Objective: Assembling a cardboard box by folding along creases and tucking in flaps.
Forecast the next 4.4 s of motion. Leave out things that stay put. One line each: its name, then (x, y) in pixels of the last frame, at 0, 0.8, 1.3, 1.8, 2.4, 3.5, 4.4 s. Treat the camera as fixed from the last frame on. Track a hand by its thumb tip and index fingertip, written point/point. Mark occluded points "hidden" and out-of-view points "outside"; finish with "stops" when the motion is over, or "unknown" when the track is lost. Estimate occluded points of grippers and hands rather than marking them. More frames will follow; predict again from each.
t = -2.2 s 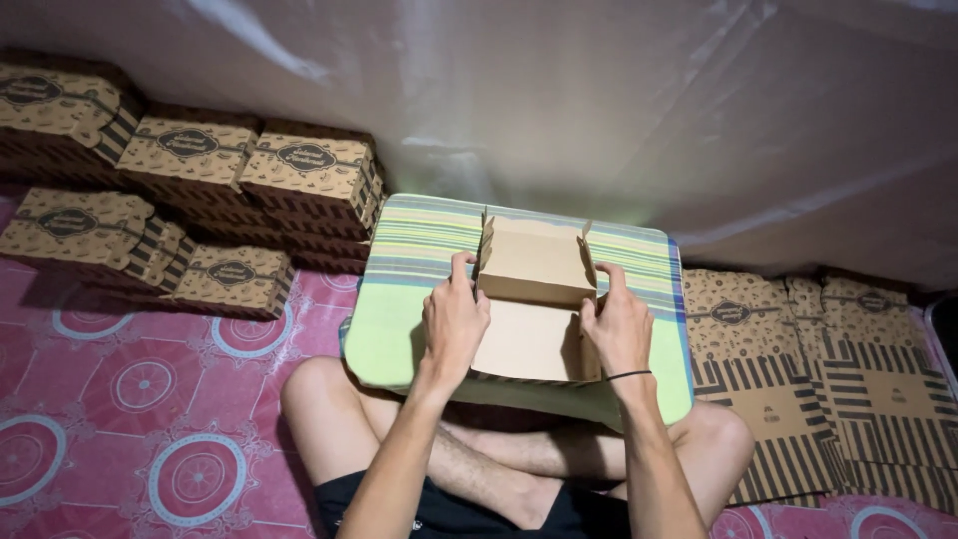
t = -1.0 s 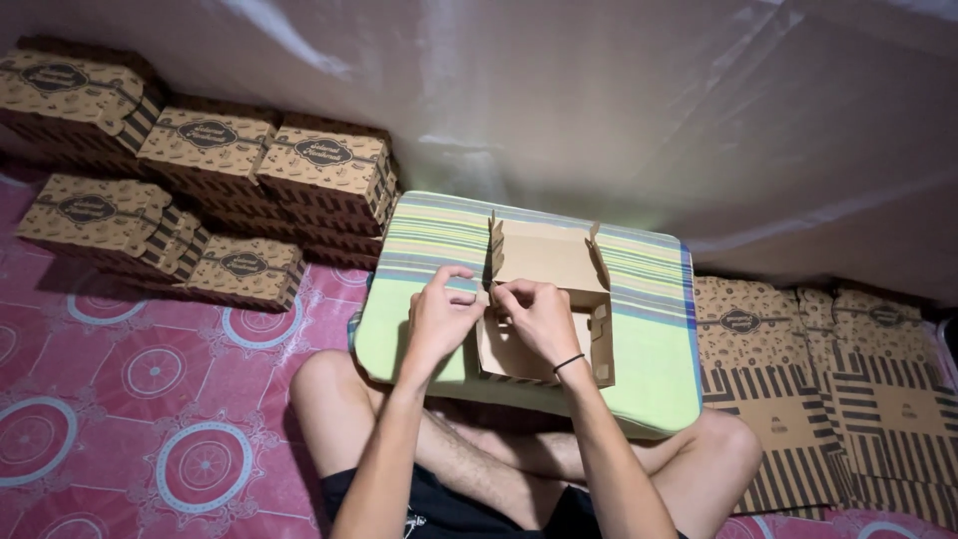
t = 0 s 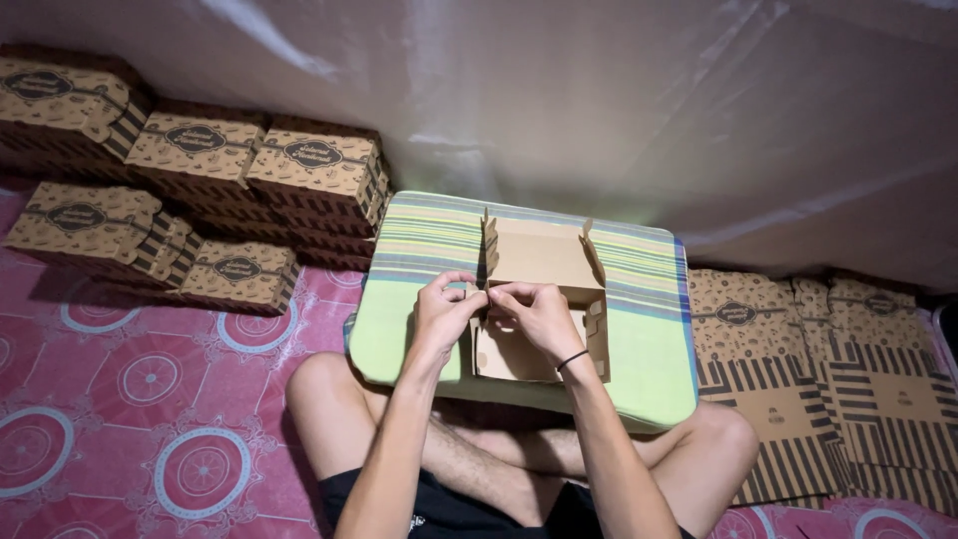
left hand: (489, 300)/(481, 281) (479, 294)/(469, 290) (482, 291)/(478, 288) (481, 302)/(479, 276) (484, 294)/(473, 258) (495, 268)/(484, 226) (490, 239)/(491, 217)
right hand: (496, 296)/(492, 294) (492, 299)/(492, 292) (497, 297)/(490, 297) (500, 300)/(492, 302) (588, 290)/(629, 265) (607, 281)/(624, 250) (641, 256)/(655, 228)

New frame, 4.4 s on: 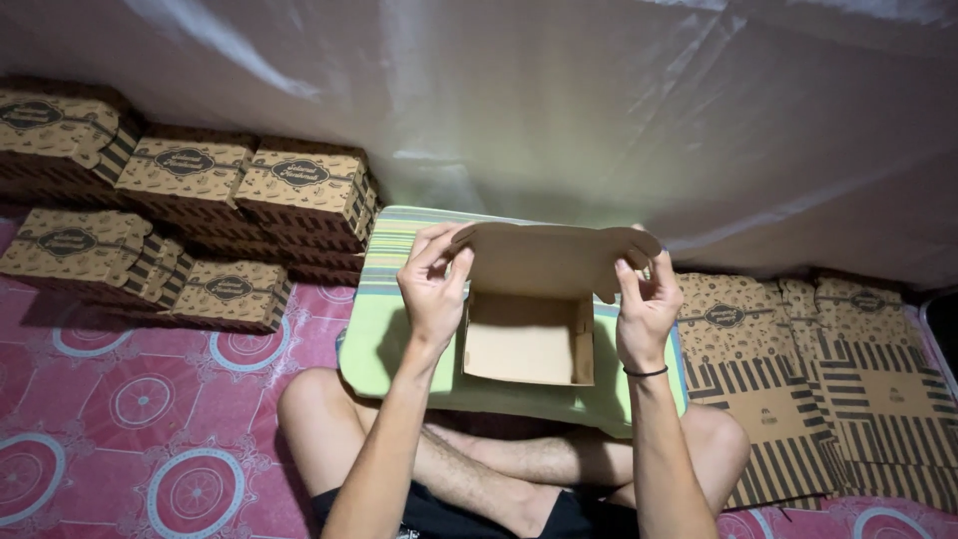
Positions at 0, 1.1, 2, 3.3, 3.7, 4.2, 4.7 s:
brown printed cardboard box: (534, 299) (534, 305) (531, 303) (531, 303) (528, 303) (526, 304) (508, 307)
left hand: (471, 248)/(471, 227) (469, 255)/(487, 245) (463, 259)/(464, 244) (463, 261)/(467, 247) (459, 262)/(464, 244) (557, 314)/(545, 305) (575, 287)/(573, 295)
right hand: (618, 259)/(630, 231) (625, 262)/(634, 248) (612, 272)/(639, 253) (617, 268)/(622, 257) (619, 271)/(619, 262) (607, 271)/(613, 257) (582, 289)/(585, 270)

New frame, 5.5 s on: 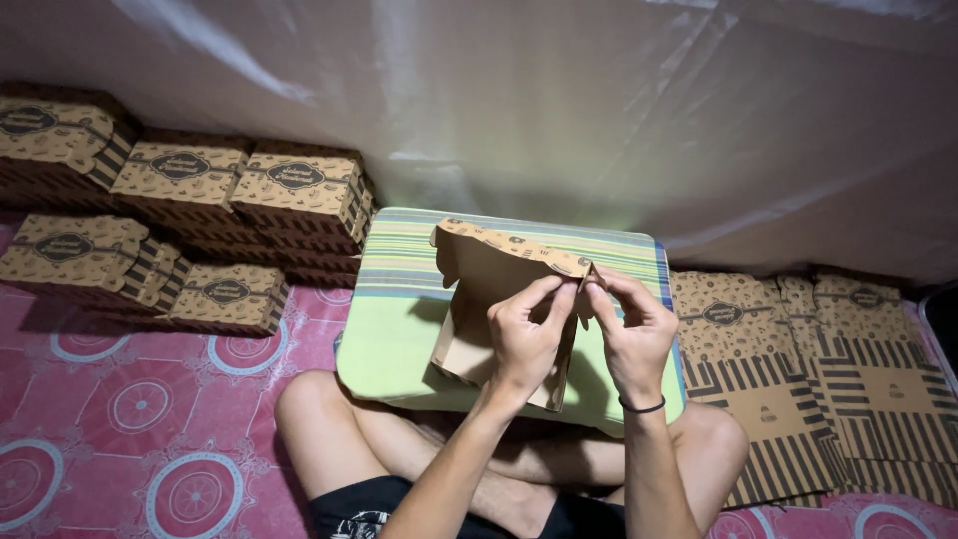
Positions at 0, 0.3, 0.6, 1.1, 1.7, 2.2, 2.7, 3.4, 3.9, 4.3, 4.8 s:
brown printed cardboard box: (504, 310) (501, 311) (503, 317) (496, 313) (529, 307) (532, 308) (533, 305) (531, 308) (535, 306) stops
left hand: (570, 286)/(577, 283) (577, 286)/(581, 286) (589, 294)/(584, 299) (572, 289)/(564, 276) (481, 268)/(446, 240) (476, 271)/(470, 251) (469, 260)/(466, 247) (468, 262)/(461, 252) (485, 282)/(487, 257) (479, 271)/(469, 251) (494, 271)/(477, 256)
right hand: (587, 287)/(590, 280) (591, 291)/(589, 280) (606, 289)/(608, 272) (577, 299)/(584, 271) (622, 271)/(621, 266) (625, 272)/(625, 265) (626, 266)/(627, 256) (575, 311)/(622, 341) (484, 291)/(506, 276) (507, 272)/(505, 277) (518, 277)/(501, 277)

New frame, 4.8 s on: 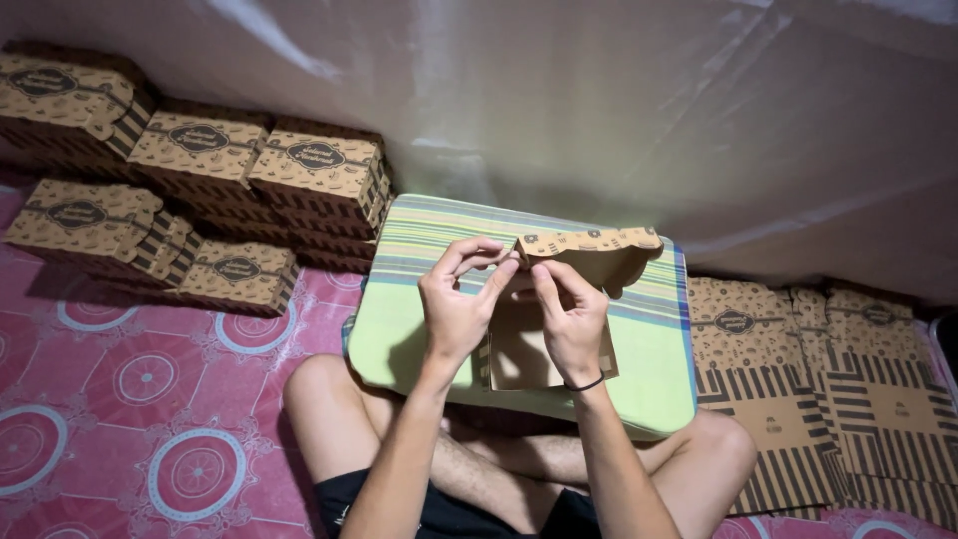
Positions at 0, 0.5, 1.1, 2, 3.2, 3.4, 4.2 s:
left hand: (518, 263)/(501, 247) (519, 262)/(503, 248) (523, 273)/(522, 270) (488, 259)/(490, 275) (487, 260)/(496, 227) (481, 259)/(493, 232) (487, 273)/(495, 247)
right hand: (541, 270)/(523, 270) (526, 272)/(525, 262) (526, 276)/(529, 265) (620, 278)/(665, 250) (639, 279)/(669, 257) (645, 276)/(655, 255) (638, 297)/(649, 269)

